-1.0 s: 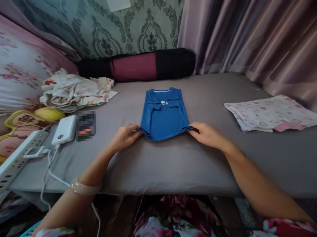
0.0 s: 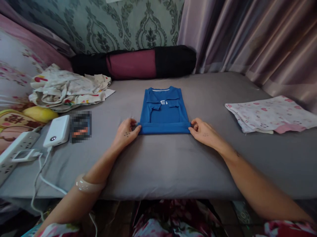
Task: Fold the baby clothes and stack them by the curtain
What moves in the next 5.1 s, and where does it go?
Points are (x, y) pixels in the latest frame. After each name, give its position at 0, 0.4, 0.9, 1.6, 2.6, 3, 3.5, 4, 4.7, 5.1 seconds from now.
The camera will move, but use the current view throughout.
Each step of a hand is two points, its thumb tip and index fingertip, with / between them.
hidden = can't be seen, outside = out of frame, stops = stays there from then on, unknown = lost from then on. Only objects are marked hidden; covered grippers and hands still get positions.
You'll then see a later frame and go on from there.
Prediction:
blue baby shirt: (164, 111) (164, 112) (164, 111) (164, 111) (164, 111) (164, 111) (165, 110) (164, 110) (168, 130) (168, 120)
left hand: (140, 126)/(137, 124) (161, 141)/(162, 127) (163, 138)/(164, 126) (158, 131)/(159, 122) (155, 132)/(151, 117) (155, 135)/(157, 132) (156, 132)/(157, 130) (142, 128)/(152, 124) (142, 147)/(145, 142) (145, 111)/(146, 114)
right hand: (191, 128)/(191, 125) (170, 139)/(166, 125) (165, 142)/(163, 128) (170, 136)/(169, 124) (177, 132)/(177, 119) (174, 137)/(168, 130) (183, 129)/(175, 124) (189, 127)/(176, 122) (204, 144)/(194, 140) (188, 110)/(188, 113)

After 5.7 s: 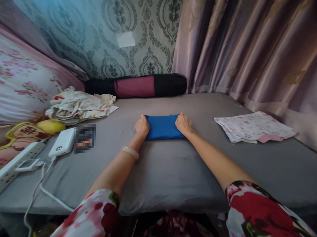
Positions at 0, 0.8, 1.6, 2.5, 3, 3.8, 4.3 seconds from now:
left hand: (145, 119)/(145, 119) (145, 119)/(144, 120) (161, 124)/(158, 117) (159, 123)/(153, 119) (154, 121)/(148, 118) (159, 124)/(154, 119) (145, 116)/(146, 115)
right hand: (179, 117)/(180, 116) (179, 117)/(180, 117) (163, 125)/(161, 118) (166, 123)/(170, 118) (171, 121)/(175, 116) (166, 123)/(170, 118) (162, 122)/(165, 116)

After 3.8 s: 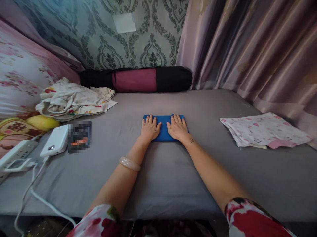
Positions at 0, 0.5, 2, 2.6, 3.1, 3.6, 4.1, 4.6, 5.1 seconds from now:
left hand: (161, 123)/(155, 118) (145, 114)/(146, 112) (129, 116)/(133, 114) (127, 114)/(132, 114) (128, 115)/(134, 115) (131, 114)/(136, 115) (141, 115)/(144, 115) (151, 121)/(152, 116) (151, 122)/(151, 117)
right hand: (168, 123)/(172, 116) (164, 122)/(167, 115) (140, 121)/(144, 114) (138, 123)/(142, 116) (138, 127)/(142, 119) (142, 124)/(146, 117) unknown

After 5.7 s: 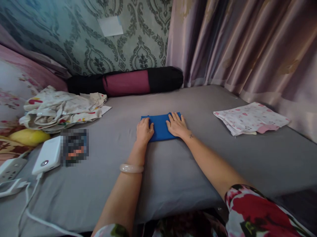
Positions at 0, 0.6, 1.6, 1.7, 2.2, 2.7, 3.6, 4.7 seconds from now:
blue baby shirt: (162, 126) (162, 127) (163, 128) (163, 128) (164, 125) (160, 107) (161, 126) (161, 126)
left hand: (152, 124)/(151, 118) (157, 124)/(152, 119) (150, 117)/(148, 116) (149, 118)/(147, 117) (146, 114)/(146, 113) (139, 108)/(143, 104) (156, 126)/(153, 120) (161, 123)/(155, 117)

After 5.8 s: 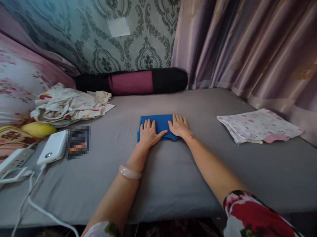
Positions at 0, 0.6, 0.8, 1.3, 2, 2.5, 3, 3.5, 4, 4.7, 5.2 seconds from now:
left hand: (167, 131)/(154, 121) (160, 133)/(150, 124) (159, 132)/(150, 124) (144, 127)/(147, 122) (128, 127)/(129, 121) unknown
right hand: (170, 121)/(174, 115) (167, 122)/(172, 115) (164, 121)/(169, 115) (153, 123)/(157, 116) (143, 123)/(149, 116) (135, 123)/(140, 115) (134, 125)/(140, 118) (136, 126)/(139, 119) (140, 121)/(142, 116) (150, 118)/(152, 113) (156, 125)/(157, 118)

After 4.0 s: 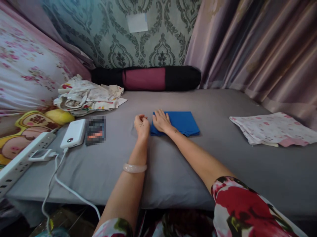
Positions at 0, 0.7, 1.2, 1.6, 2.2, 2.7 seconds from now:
left hand: (143, 119)/(144, 115) (154, 119)/(155, 116) (167, 126)/(165, 121) (169, 127)/(164, 120) (167, 126)/(162, 119) (167, 125)/(161, 119)
right hand: (154, 116)/(155, 111) (163, 114)/(164, 109) (168, 121)/(168, 114) (174, 117)/(174, 111) (179, 116)/(180, 111) (180, 117)/(184, 112)

